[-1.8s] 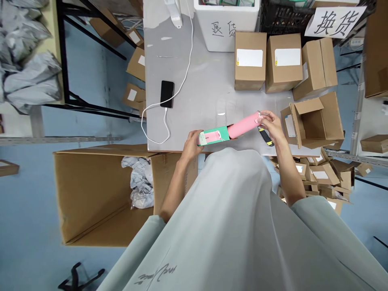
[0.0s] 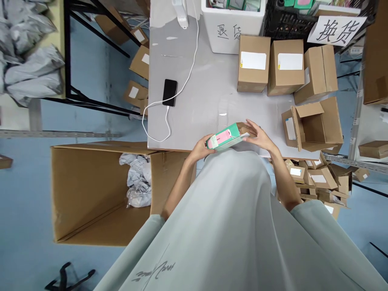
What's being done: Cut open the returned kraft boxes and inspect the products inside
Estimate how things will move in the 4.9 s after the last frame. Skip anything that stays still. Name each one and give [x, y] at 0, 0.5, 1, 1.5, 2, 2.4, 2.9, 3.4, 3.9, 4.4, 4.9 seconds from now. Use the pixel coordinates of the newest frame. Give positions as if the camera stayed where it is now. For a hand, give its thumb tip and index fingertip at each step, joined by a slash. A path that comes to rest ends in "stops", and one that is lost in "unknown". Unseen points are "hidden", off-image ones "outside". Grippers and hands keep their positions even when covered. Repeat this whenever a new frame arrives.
green product box with pink bottle picture: [224, 137] [224, 135] [230, 136] [231, 137] [235, 134] [241, 135] [244, 147] [239, 132] [238, 128] stops
left hand: [215, 151]/[217, 136] [214, 150]/[215, 133] [217, 150]/[219, 133] [217, 149]/[220, 134] [226, 151]/[224, 132] [230, 155]/[232, 134] [227, 164]/[236, 143] [225, 147]/[233, 137] [233, 145]/[231, 132] [222, 141]/[230, 141] [230, 145]/[227, 132]
right hand: [241, 140]/[242, 124] [259, 122]/[259, 123] [245, 130]/[247, 130] [246, 131]/[247, 129] [256, 127]/[251, 124] [259, 121]/[250, 115] [253, 125]/[253, 125] [257, 108]/[245, 109] [245, 112]/[246, 111] [245, 114]/[241, 105] [242, 115]/[245, 107]

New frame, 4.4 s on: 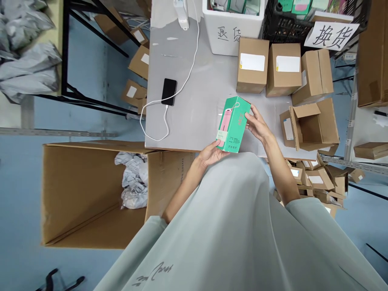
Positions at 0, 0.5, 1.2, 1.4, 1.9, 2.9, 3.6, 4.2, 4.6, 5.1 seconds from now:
green product box with pink bottle picture: [233, 124] [235, 126] [235, 126] [237, 126] [234, 124] [236, 121] [228, 114] [213, 109] [226, 80] [313, 35]
left hand: [221, 139]/[229, 140] [229, 143]/[226, 131] [220, 141]/[225, 138] [225, 141]/[226, 132] [223, 141]/[226, 133] [217, 132]/[226, 133] [216, 124]/[220, 122] [199, 114]/[209, 106] [216, 89]/[220, 83] [305, 50]/[293, 46]
right hand: [244, 112]/[241, 104] [241, 114]/[244, 107] [247, 115]/[243, 105] [243, 116]/[243, 108] [248, 114]/[245, 105] [249, 110]/[246, 106] [243, 102]/[243, 96] [221, 99]/[232, 92] [223, 90]/[232, 83] [310, 53]/[304, 49]

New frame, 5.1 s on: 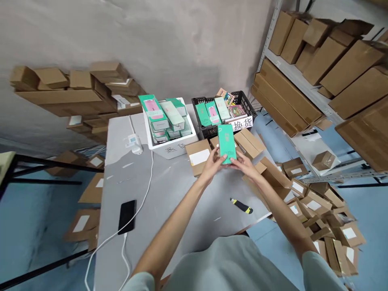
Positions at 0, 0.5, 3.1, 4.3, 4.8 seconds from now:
green product box with pink bottle picture: [227, 144] [230, 98] hidden [240, 105] [240, 105]
open empty kraft box: [272, 178] [272, 178] [380, 228] hidden hidden
left hand: [227, 155]/[221, 147] [237, 107]/[231, 104] unknown
right hand: [229, 160]/[228, 149] [239, 106]/[238, 105] outside [244, 192]/[244, 189] [254, 174]/[254, 172]

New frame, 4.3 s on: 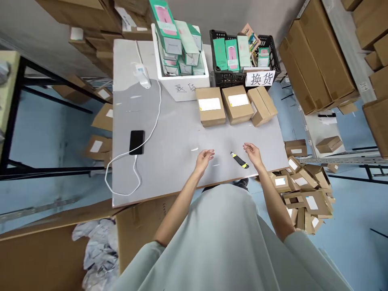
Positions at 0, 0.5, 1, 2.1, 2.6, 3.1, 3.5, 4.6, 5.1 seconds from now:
taped kraft box with white label: [262, 105] [262, 105] [259, 103] [230, 140] [184, 135] [187, 115] [198, 116] [194, 156] [201, 156]
left hand: [214, 150]/[211, 154] [231, 135]/[230, 135] [263, 119]/[261, 114] [230, 159]/[225, 149] [181, 157]/[177, 147] [183, 132]/[182, 126] [194, 133]/[193, 125] [175, 160]/[162, 157] [188, 173]/[181, 160]
right hand: [244, 146]/[244, 145] [257, 133]/[257, 133] unknown

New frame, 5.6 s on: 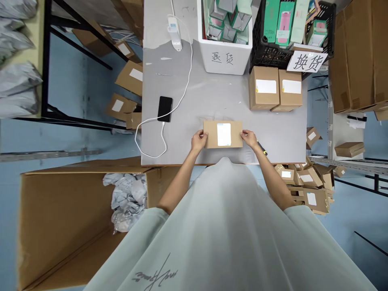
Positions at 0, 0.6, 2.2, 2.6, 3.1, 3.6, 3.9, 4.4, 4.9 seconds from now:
taped kraft box with white label: [222, 134] [222, 134] [224, 134] [223, 128] [223, 127] [221, 137] [223, 136] [235, 136] [224, 139]
left hand: [207, 133]/[206, 130] [210, 148]/[207, 141] [205, 140]/[203, 135] [205, 128]/[204, 128] [204, 136]/[204, 135] [203, 139]/[201, 135] [206, 136]/[204, 134] [215, 134]/[212, 132] [210, 140]/[206, 132]
right hand: [237, 130]/[238, 131] [239, 147]/[238, 140] [240, 139]/[240, 135] [239, 128]/[239, 128] [242, 137]/[240, 134] [241, 137]/[241, 132] [240, 136]/[241, 132] [255, 135]/[252, 135] [236, 138]/[233, 140]

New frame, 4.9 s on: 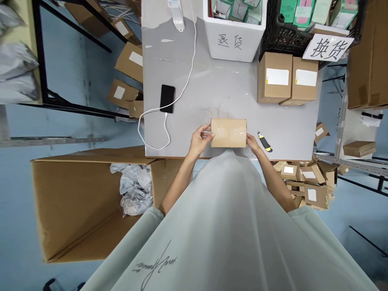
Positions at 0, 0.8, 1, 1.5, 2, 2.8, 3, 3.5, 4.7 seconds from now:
taped kraft box with white label: [229, 133] [231, 122] [231, 124] [230, 125] [231, 120] [211, 132] [214, 131] [226, 133] [234, 133]
black and yellow utility knife: [265, 142] [265, 142] [265, 142] [265, 142] [265, 142] [265, 142] [265, 142] [273, 143] [211, 136]
left hand: [214, 134]/[210, 125] [213, 120]/[214, 123] [218, 131]/[215, 129] [221, 113]/[220, 112] [219, 127]/[215, 119] [198, 133]/[191, 127] [199, 133]/[193, 126] [212, 134]/[210, 129] [219, 137]/[216, 125]
right hand: [241, 134]/[238, 135] [247, 122]/[242, 121] [243, 131]/[241, 129] [241, 113]/[239, 114] [248, 131]/[247, 125] [230, 132]/[232, 127] [234, 135]/[232, 129] [253, 140]/[253, 136] [225, 137]/[227, 134]

